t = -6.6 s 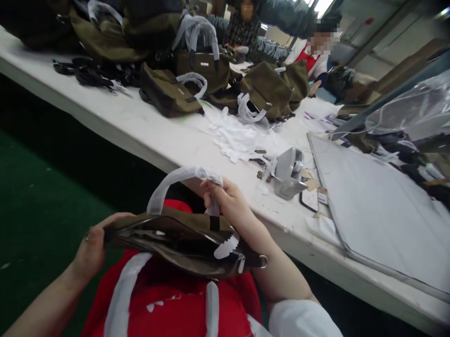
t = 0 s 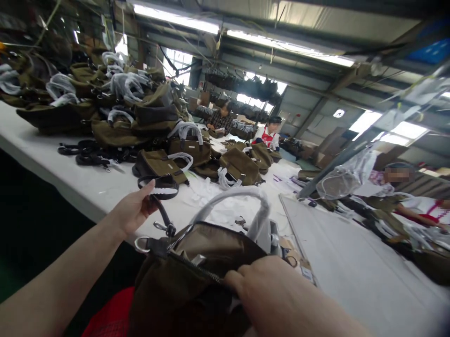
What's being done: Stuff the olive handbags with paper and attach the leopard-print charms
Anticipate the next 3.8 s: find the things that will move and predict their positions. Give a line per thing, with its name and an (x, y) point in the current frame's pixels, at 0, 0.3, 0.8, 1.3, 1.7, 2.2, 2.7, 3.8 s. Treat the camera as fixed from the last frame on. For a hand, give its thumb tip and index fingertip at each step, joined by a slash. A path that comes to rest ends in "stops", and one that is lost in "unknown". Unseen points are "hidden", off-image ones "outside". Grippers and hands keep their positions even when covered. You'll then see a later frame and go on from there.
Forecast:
olive handbag with white-wrapped handles: (193, 283) (188, 266) (177, 265) stops
coiled black shoulder strap: (159, 206) (172, 194) (175, 194) (173, 204) (176, 205) (187, 205) (182, 200) (158, 222)
right hand: (235, 303)/(231, 302) (214, 263)/(210, 259) (190, 209)/(179, 192) (184, 199)/(173, 181) (188, 201)/(174, 188) (198, 203)/(195, 187) (206, 207)/(200, 192) (210, 265)/(212, 258)

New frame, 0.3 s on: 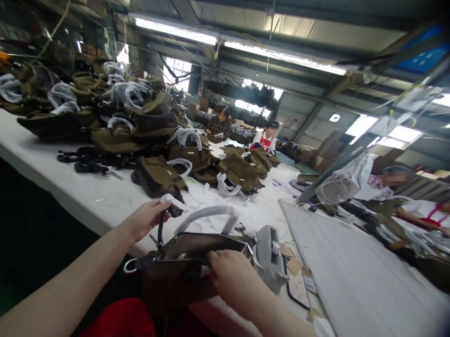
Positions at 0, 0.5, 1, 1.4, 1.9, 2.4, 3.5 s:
olive handbag with white-wrapped handles: (186, 278) (175, 277) stops
coiled black shoulder strap: (171, 203) (173, 204) (171, 214) (175, 215) (185, 215) (180, 209) (156, 232)
left hand: (172, 204)/(174, 203) (177, 221)/(179, 209) (167, 232)/(175, 220) (174, 223)/(173, 224) (178, 220)/(179, 225) (174, 210)/(175, 218) (162, 217)/(154, 215)
right hand: (213, 276)/(209, 271) (188, 220)/(177, 203) (183, 209)/(171, 190) (186, 210)/(173, 197) (197, 212)/(194, 195) (204, 217)/(199, 201) (209, 277)/(211, 270)

